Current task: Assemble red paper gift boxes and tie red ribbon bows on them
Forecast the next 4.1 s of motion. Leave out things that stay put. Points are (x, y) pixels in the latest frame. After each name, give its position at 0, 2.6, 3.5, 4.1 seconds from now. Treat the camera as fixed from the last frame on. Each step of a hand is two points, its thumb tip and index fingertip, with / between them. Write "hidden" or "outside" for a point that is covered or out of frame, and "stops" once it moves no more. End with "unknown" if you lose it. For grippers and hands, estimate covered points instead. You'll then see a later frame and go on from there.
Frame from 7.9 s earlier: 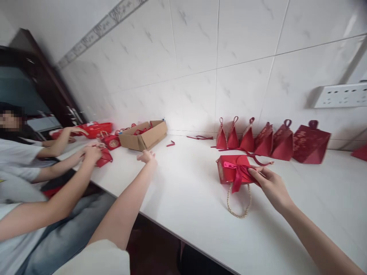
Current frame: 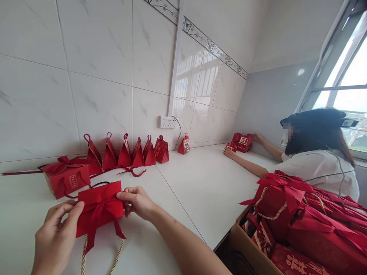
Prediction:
red gift box with gold rope handle: (100, 208) (105, 205) (104, 206) (118, 194)
right hand: (113, 197)/(126, 202) (101, 229)/(123, 177) (101, 229)/(123, 179) unknown

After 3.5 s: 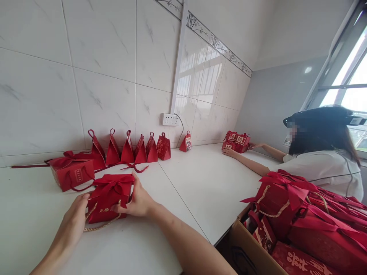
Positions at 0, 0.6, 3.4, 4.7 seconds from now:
red gift box with gold rope handle: (110, 199) (122, 188) (92, 199) (106, 203)
left hand: (91, 194)/(95, 194) (103, 197)/(103, 185) (102, 192)/(90, 189) (110, 199)/(92, 186)

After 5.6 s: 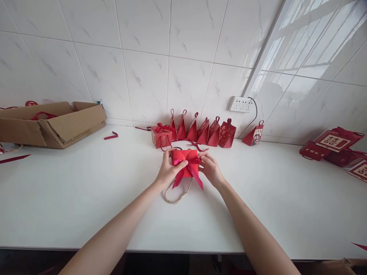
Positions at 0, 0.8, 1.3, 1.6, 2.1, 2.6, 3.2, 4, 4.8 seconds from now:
red gift box with gold rope handle: (185, 163) (185, 158) (181, 157) (182, 157) (197, 148) (213, 152) (184, 160) stops
left hand: (186, 161)/(176, 150) (174, 151)/(171, 154) (174, 151)/(170, 153) unknown
right hand: (199, 157)/(198, 158) (189, 176)/(193, 147) (185, 179)/(192, 143) (183, 178)/(193, 143) (196, 161)/(210, 141) (215, 152)/(192, 152) (189, 174)/(200, 146) (189, 178)/(194, 148) (192, 175)/(196, 148)

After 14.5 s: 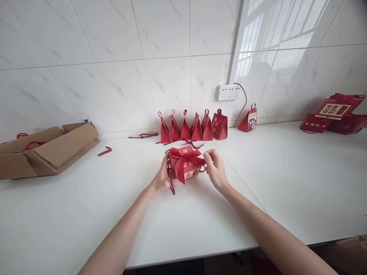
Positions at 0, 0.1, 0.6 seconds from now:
right hand: (205, 152)/(205, 159) (203, 152)/(203, 153) (190, 166)/(198, 148)

